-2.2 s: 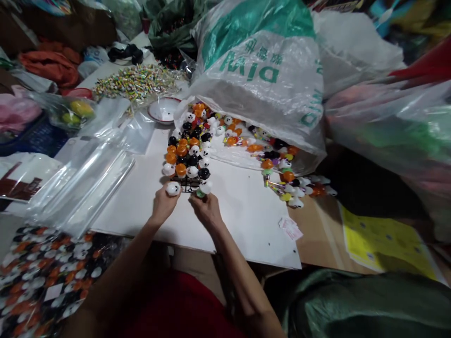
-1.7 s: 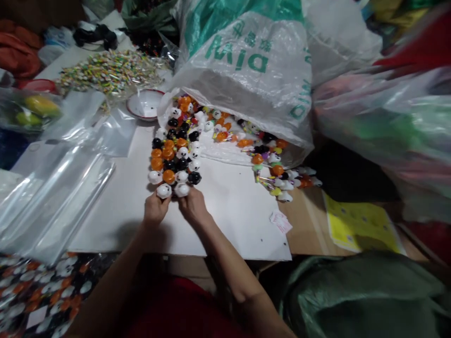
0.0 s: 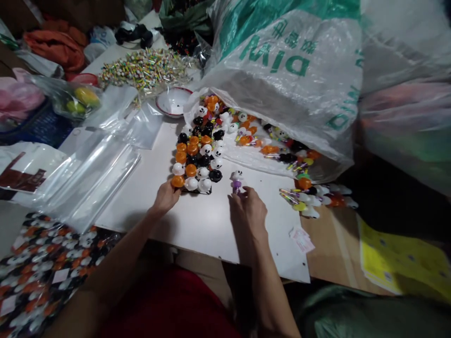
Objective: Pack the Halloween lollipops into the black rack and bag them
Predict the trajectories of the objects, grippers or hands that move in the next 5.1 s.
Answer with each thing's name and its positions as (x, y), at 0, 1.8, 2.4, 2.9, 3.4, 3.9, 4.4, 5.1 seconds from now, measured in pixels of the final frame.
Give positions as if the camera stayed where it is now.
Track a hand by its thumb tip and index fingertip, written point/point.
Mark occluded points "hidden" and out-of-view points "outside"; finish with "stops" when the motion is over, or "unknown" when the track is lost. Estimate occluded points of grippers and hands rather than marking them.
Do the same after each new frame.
black plastic lollipop rack: (197, 173) (201, 196) (202, 191) (201, 194) (197, 196) (191, 200) stops
orange pumpkin lollipop with green collar: (177, 182) (163, 215) stops
white ghost lollipop with purple collar: (237, 182) (206, 223) (211, 225) stops
clear plastic bag: hidden (108, 172) (109, 176) (109, 167) (109, 151) (109, 103) (151, 130) (118, 123)
left hand: (180, 188)/(179, 189) (95, 164)/(105, 169) (97, 156)/(101, 159) (116, 171)/(121, 173) unknown
right hand: (234, 194)/(238, 189) (200, 217)/(205, 218) stops

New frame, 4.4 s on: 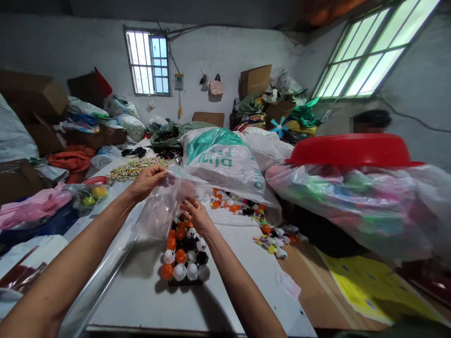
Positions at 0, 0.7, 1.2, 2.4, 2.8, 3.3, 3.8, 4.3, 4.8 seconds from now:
black plastic lollipop rack: (185, 261) (185, 261) (185, 261) (185, 261) (185, 261) (185, 261) (185, 261) (186, 277) (185, 316)
white ghost lollipop with yellow collar: (180, 272) (180, 272) (180, 272) (180, 272) (180, 272) (180, 272) (180, 272) (181, 308) (178, 330)
white ghost lollipop with green collar: (192, 272) (192, 272) (192, 272) (192, 272) (192, 272) (192, 272) (192, 272) (196, 304) (194, 324)
orange pumpkin lollipop with green collar: (167, 271) (167, 271) (167, 271) (167, 271) (167, 271) (167, 271) (167, 271) (166, 308) (160, 332)
white ghost lollipop with purple collar: (204, 273) (204, 273) (204, 273) (204, 273) (204, 273) (204, 273) (204, 273) (210, 302) outside
clear plastic bag: (163, 205) (138, 204) (160, 198) (131, 236) (132, 200) (188, 200) (181, 228) (181, 231) (179, 255)
left hand: (172, 172)/(166, 176) (127, 177)/(127, 181) (135, 178)/(131, 181) (108, 212)/(111, 199) (113, 181)/(114, 179) (172, 208)/(168, 211) (162, 243)/(163, 243) (172, 252)/(170, 252) (163, 276)/(160, 279)
right hand: (184, 199)/(184, 197) (164, 180)/(169, 194) (182, 175)/(191, 186) (132, 214)/(143, 213) (165, 188)/(160, 187) (205, 196)/(208, 202) (208, 244)/(205, 242) (196, 245)/(194, 244) (198, 274)/(203, 284)

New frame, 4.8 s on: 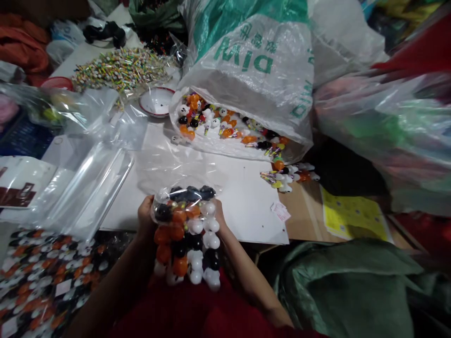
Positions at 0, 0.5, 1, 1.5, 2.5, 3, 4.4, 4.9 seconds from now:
black plastic lollipop rack: (187, 238) (182, 234) (181, 237) (177, 244) (111, 199) (87, 201) (18, 244) (25, 248)
white ghost lollipop with yellow collar: (180, 248) (176, 271) (175, 275) (168, 286) hidden hidden hidden hidden
white ghost lollipop with green collar: (195, 245) (193, 266) (192, 271) (186, 282) hidden hidden hidden hidden
orange pumpkin lollipop with green collar: (163, 251) (157, 275) (155, 279) (148, 291) hidden hidden hidden hidden
white ghost lollipop with purple collar: (212, 279) (209, 270) (207, 275) (201, 285) hidden hidden hidden hidden
clear plastic bag: (181, 186) (179, 189) (179, 197) (178, 227) (113, 198) (103, 196) (23, 246) (32, 249)
left hand: (164, 205)/(162, 205) (151, 213)/(149, 208) (148, 229)/(152, 229) (148, 268)/(145, 276) (97, 207)/(104, 206) (131, 175)/(143, 171) (16, 228)/(25, 226) unknown
right hand: (200, 203)/(205, 210) (207, 208)/(206, 199) (215, 222)/(212, 222) (215, 277)/(221, 277) (174, 196)/(178, 199) (167, 229)/(176, 223) unknown

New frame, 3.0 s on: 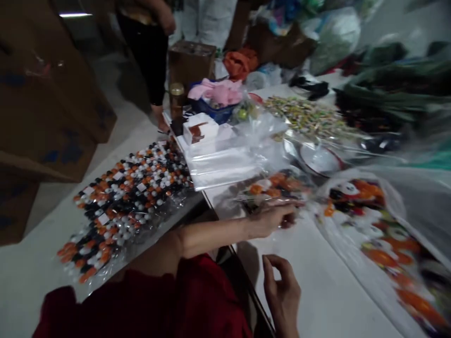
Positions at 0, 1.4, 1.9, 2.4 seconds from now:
black plastic lollipop rack: (273, 192) (169, 154) (168, 159) (167, 163)
clear plastic bag: (268, 193) (169, 157) (169, 162) (168, 167)
left hand: (295, 201)/(300, 205) (167, 144)/(167, 146) unknown

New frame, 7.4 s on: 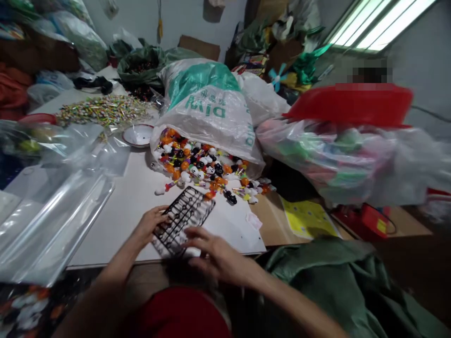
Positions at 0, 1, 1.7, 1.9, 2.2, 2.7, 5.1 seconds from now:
black plastic lollipop rack: (182, 222) (179, 228) (178, 234) stops
white ghost lollipop with red collar: hidden (197, 196) (203, 204) (208, 200) (195, 198) (178, 199) (182, 195)
white ghost lollipop with red collar: hidden hidden hidden hidden (161, 193) hidden (171, 196)
orange pumpkin lollipop: hidden (210, 194) (210, 194) (210, 194) (210, 194) (210, 194) (199, 198)
left hand: (175, 214)/(173, 205) (183, 232)/(181, 214) (170, 161)/(172, 162) (170, 161)/(171, 162) (152, 195)/(150, 195) unknown
right hand: (190, 250)/(181, 242) (181, 199)/(182, 200) (190, 207)/(191, 208) (195, 204)/(196, 206) (183, 201)/(184, 201) (179, 206)/(177, 203) (190, 202)/(191, 202)

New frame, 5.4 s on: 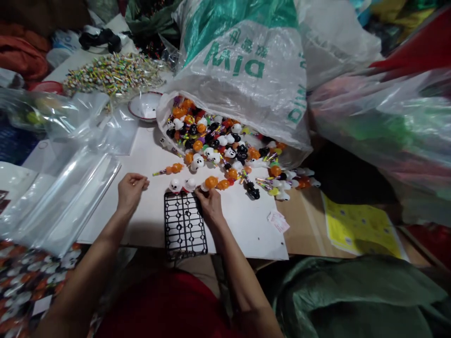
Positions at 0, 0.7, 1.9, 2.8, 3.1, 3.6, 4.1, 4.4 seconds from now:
orange pumpkin lollipop: (209, 184) (198, 186) stops
orange pumpkin lollipop: (171, 170) (147, 165) (159, 190) stops
white skull lollipop: hidden hidden hidden hidden (163, 204) (170, 205) (174, 195) (172, 201)
orange pumpkin lollipop with black collar: hidden hidden hidden (218, 190) (196, 209) (207, 203) (216, 205) (200, 204)
left hand: (145, 176)/(141, 174) (161, 171)/(160, 170) (160, 165)/(163, 159) unknown
right hand: (197, 190)/(197, 192) (204, 190)/(200, 187) (226, 189)/(222, 186) (218, 201)/(224, 188) (187, 208)/(190, 205) (190, 203)/(192, 201) (201, 214)/(201, 212) (200, 212)/(198, 210)

